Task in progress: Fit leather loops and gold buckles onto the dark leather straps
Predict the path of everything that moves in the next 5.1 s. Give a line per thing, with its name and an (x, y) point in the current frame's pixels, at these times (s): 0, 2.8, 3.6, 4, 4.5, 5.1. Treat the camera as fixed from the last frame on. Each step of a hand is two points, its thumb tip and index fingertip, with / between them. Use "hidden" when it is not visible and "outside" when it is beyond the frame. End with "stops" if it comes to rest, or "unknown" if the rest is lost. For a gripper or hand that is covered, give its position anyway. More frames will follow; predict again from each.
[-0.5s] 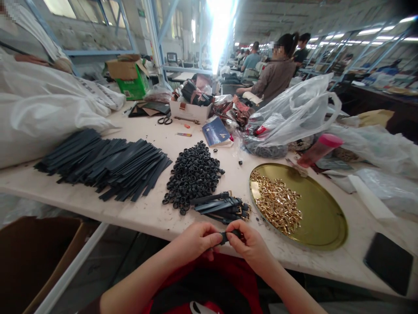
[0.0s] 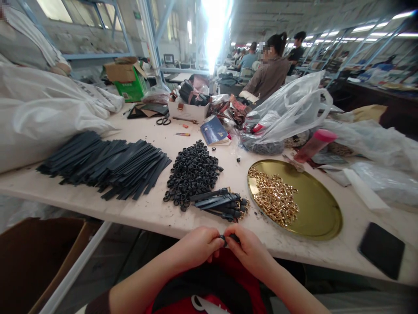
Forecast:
dark leather strap: hidden hidden (217, 211) (198, 189) (195, 204) (192, 237)
left hand: (221, 241)/(219, 256) (154, 177)/(153, 177) (208, 198)/(209, 187) (203, 181)/(204, 184) (202, 190)/(207, 192) (203, 220)/(208, 217)
right hand: (227, 238)/(224, 239) (229, 208)/(235, 196) (214, 214)/(205, 223) (232, 167)/(229, 165) (230, 177)/(228, 179) (243, 189)/(237, 183)

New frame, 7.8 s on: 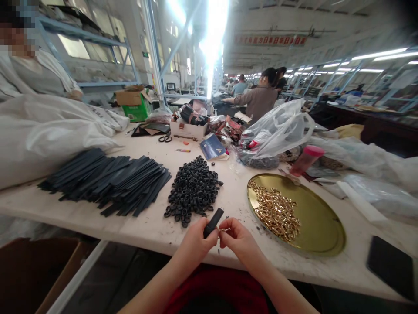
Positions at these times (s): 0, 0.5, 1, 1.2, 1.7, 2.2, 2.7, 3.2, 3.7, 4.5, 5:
dark leather strap: (212, 224) (206, 227) (210, 229) (215, 228) (216, 238) (213, 250) (199, 231) (191, 223) (206, 235) (209, 244) (207, 234)
gold buckle: (223, 229) (214, 234) (218, 223) (214, 228) (211, 240) (210, 249) (193, 232) hidden hidden hidden (208, 234)
small dark leather loop: hidden hidden hidden hidden hidden hidden hidden (204, 214) (211, 233) (212, 242) (211, 232)
left hand: (216, 231)/(215, 235) (210, 234)/(209, 239) (209, 230)/(208, 242) (214, 234)/(215, 242) (218, 242)/(214, 250) (215, 254)/(210, 261) (200, 237)/(200, 232) (192, 224)/(194, 230) (204, 238)/(205, 247) (209, 245)/(212, 255) (206, 238)/(210, 229)
right hand: (218, 231)/(221, 230) (217, 246)/(215, 221) (220, 223)/(220, 219) (217, 226)/(217, 226) (219, 235)/(217, 243) (218, 250)/(217, 252) (207, 218)/(205, 228) (202, 215)/(204, 219) (211, 230)/(205, 234) (216, 238)/(208, 241) (213, 227)/(210, 229)

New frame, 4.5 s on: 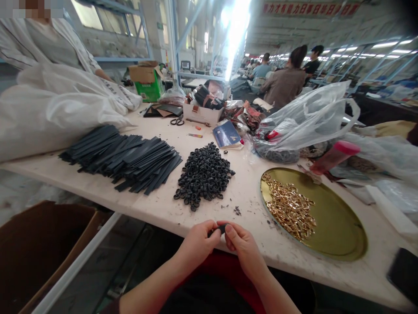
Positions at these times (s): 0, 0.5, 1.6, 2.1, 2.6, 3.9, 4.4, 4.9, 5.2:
dark leather strap: (219, 229) (216, 216) (228, 239) (229, 246) (222, 260) (233, 240) (228, 212) (229, 213) (234, 210)
gold buckle: hidden (218, 224) (241, 233) (244, 247) hidden (247, 243) hidden hidden hidden
small dark leather loop: (222, 229) (221, 219) (228, 237) (229, 248) hidden hidden (237, 213) (238, 213) (242, 210)
left hand: (219, 231)/(220, 240) (215, 223)/(220, 216) (230, 244)/(227, 240) (230, 246)/(228, 241) (232, 255)/(230, 250) (231, 244)/(228, 259) (189, 183)/(188, 185) (169, 174)/(167, 174) (191, 192)/(195, 192)
right hand: (227, 225)/(218, 226) (223, 214)/(219, 215) (231, 233)/(234, 231) (233, 246)/(231, 246) (234, 253)/(231, 256) (239, 239)/(232, 231) (242, 206)/(243, 208) (244, 205)/(244, 205) (244, 183)/(240, 179)

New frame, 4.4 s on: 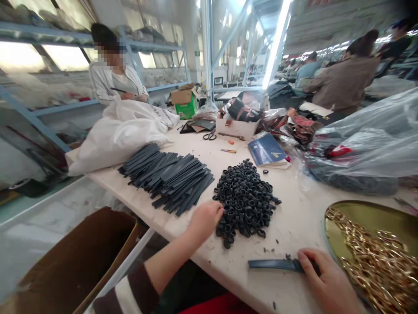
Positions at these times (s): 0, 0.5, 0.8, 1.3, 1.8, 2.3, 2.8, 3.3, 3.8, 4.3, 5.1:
dark leather strap: (278, 264) (280, 266) (286, 265) stops
dark leather strap: hidden hidden (235, 225) (243, 264) (270, 254) (287, 313) (291, 293) (279, 267) (287, 273) (278, 297) (281, 294)
small dark leather loop: (289, 264) (292, 265) (299, 262) stops
small dark leather loop: hidden hidden hidden (277, 199) (289, 250) (293, 311) (295, 294) hidden hidden hidden hidden
gold buckle: hidden hidden hidden hidden hidden hidden hidden (351, 239) (327, 249) (289, 290) (272, 289)
left hand: (224, 212)/(222, 213) (201, 196)/(200, 194) (228, 228)/(232, 227) (253, 259)/(257, 255) (267, 260)/(268, 273) outside (290, 301)/(288, 284) (280, 271)/(282, 283) (289, 282)/(287, 295) (286, 307)/outside (280, 299)/(276, 309)
right hand: (299, 257)/(300, 258) (303, 256)/(301, 253) (300, 221)/(292, 213) (279, 201)/(278, 201) (296, 252)/(284, 243) (298, 311)/(285, 303) (293, 299)/(290, 285) (352, 240)/(360, 241) (332, 250)/(317, 243) (291, 296)/(286, 284) (285, 299)/(281, 299)

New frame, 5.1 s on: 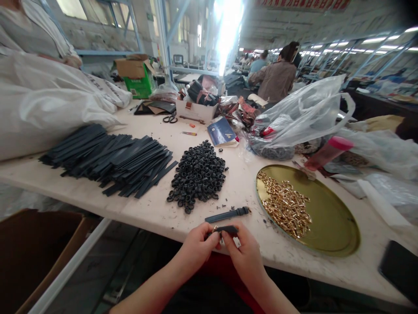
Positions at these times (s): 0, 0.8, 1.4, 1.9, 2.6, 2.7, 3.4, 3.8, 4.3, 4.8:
dark leather strap: (222, 230) (223, 236) (212, 220) (203, 210) (191, 213) (193, 213) (211, 206) (215, 219) (219, 235) (218, 241)
gold buckle: (216, 229) (219, 244) hidden hidden hidden hidden hidden hidden hidden (217, 238)
small dark leather loop: hidden hidden hidden (214, 201) (228, 191) (230, 191) (219, 201) (220, 217) (224, 233) (224, 241)
left hand: (221, 233)/(219, 241) (221, 243)/(221, 251) (211, 220)/(212, 221) (203, 207)/(204, 213) (195, 212)/(195, 216) (194, 214)/(193, 219) (209, 204)/(210, 210) (216, 220)/(214, 229) (222, 245)/(226, 246) (218, 249)/(218, 235)
right hand: (223, 232)/(222, 233) (221, 245)/(221, 238) (217, 204)/(216, 210) (214, 201)/(215, 201) (231, 199)/(230, 200) (234, 195)/(232, 192) (219, 199)/(217, 196) (224, 217)/(222, 213) (228, 241)/(224, 233) (230, 244)/(222, 244)

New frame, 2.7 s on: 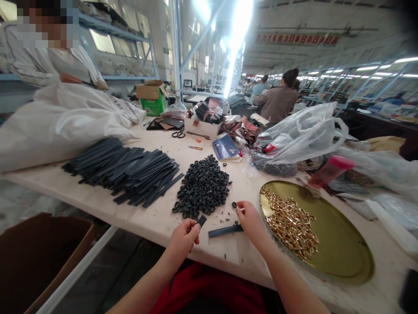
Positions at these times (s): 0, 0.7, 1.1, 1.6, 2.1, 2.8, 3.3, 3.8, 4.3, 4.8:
dark leather strap: (197, 225) (215, 218) (219, 232) (223, 249) (222, 255) (222, 244) (224, 249) (227, 263) (229, 271) (228, 260)
gold buckle: hidden hidden hidden hidden (221, 251) (236, 236) (240, 244) (245, 259) hidden hidden
small dark leather loop: (234, 205) (224, 215) (224, 231) (228, 247) (227, 255) (225, 244) (225, 249) (228, 263) hidden hidden
left hand: (199, 224)/(198, 230) (213, 216)/(214, 222) (220, 232)/(218, 241) (226, 257)/(229, 258) (222, 261)/(222, 247) (224, 244)/(223, 241) (224, 242)/(223, 240) (224, 263)/(221, 278) (226, 276)/(223, 295) (225, 263)/(225, 277)
right hand: (238, 209)/(236, 206) (223, 211)/(221, 208) (228, 229)/(226, 225) (232, 253)/(228, 245) (234, 255)/(226, 255) (228, 235)/(232, 231) (228, 240)/(231, 243) (234, 258)/(234, 262) (238, 272)/(238, 279) (233, 257)/(229, 259)

